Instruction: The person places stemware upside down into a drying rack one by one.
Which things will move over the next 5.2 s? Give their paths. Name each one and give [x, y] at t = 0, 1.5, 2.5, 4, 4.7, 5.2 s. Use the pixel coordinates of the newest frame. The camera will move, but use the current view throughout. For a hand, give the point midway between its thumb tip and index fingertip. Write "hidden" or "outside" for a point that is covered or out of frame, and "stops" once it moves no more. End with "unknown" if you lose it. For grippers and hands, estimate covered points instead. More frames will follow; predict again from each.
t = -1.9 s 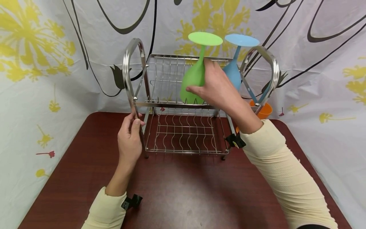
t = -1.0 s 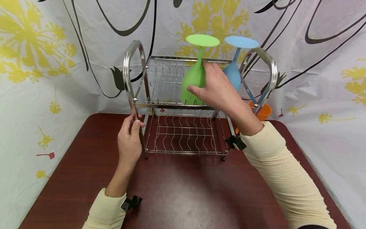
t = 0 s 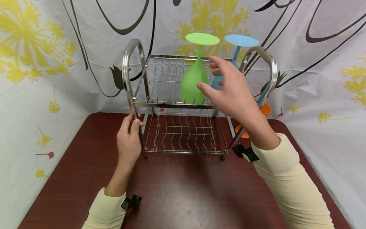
right hand: [206, 70] [226, 89] [218, 114] [231, 129] [235, 133] [238, 135]

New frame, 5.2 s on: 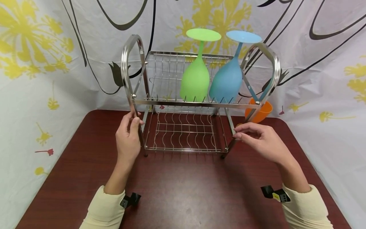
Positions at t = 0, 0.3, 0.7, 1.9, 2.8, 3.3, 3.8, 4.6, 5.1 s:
right hand: [240, 134] [247, 134] [252, 131] [268, 116] [267, 112] [263, 109] [264, 108] [265, 108] [265, 111]

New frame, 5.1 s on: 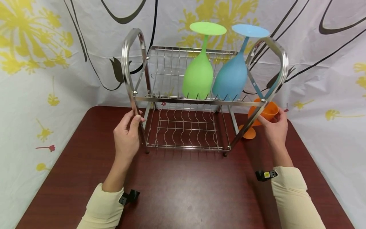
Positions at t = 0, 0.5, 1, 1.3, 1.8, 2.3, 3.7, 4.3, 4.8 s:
orange plastic goblet: [261, 115] [255, 116] [255, 117] [255, 120] [257, 124] [259, 129] [262, 138] [261, 142] [256, 144]
right hand: [270, 109] [264, 110] [264, 113] [265, 116] [268, 120] [270, 123] [276, 134] [275, 137] [270, 138]

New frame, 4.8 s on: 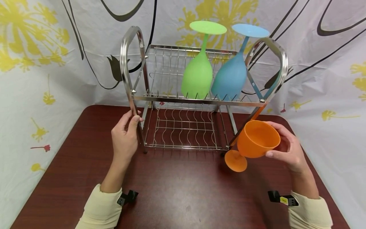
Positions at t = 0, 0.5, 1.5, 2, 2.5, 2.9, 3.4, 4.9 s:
orange plastic goblet: [255, 144] [253, 143] [237, 143] [233, 142] [228, 140] [226, 139] [218, 137] [200, 136]
right hand: [269, 138] [266, 137] [250, 137] [245, 136] [240, 134] [238, 133] [230, 134] [209, 138]

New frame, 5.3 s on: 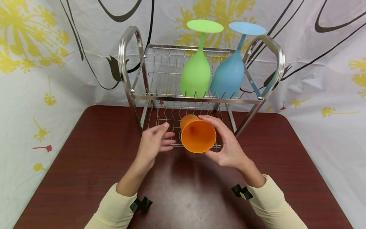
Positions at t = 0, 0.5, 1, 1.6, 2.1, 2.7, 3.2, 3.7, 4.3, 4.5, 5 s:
orange plastic goblet: [197, 134] [192, 134] [190, 134] [188, 136] [186, 134] [184, 132] [184, 134] stops
left hand: [172, 124] [176, 127] [180, 129] [183, 131] [181, 131] [181, 132] [183, 135] [184, 139] [187, 137] stops
right hand: [205, 135] [200, 138] [198, 140] [196, 143] [196, 145] [198, 146] [196, 145] [195, 143] [194, 144] [194, 143] [199, 140]

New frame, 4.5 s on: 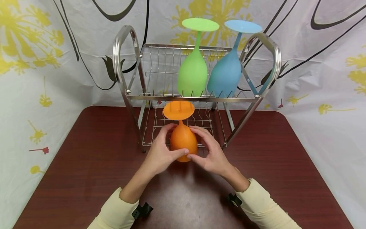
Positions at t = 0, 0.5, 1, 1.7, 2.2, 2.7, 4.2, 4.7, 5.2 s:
orange plastic goblet: [183, 136] [182, 135] [178, 133] [175, 137] [173, 137] [170, 132] hidden hidden [157, 78]
left hand: [185, 137] [185, 136] [180, 134] [178, 139] [175, 139] [173, 136] unknown
right hand: [192, 142] [196, 140] [209, 134] [224, 130] [232, 129] [239, 128] [244, 119] stops

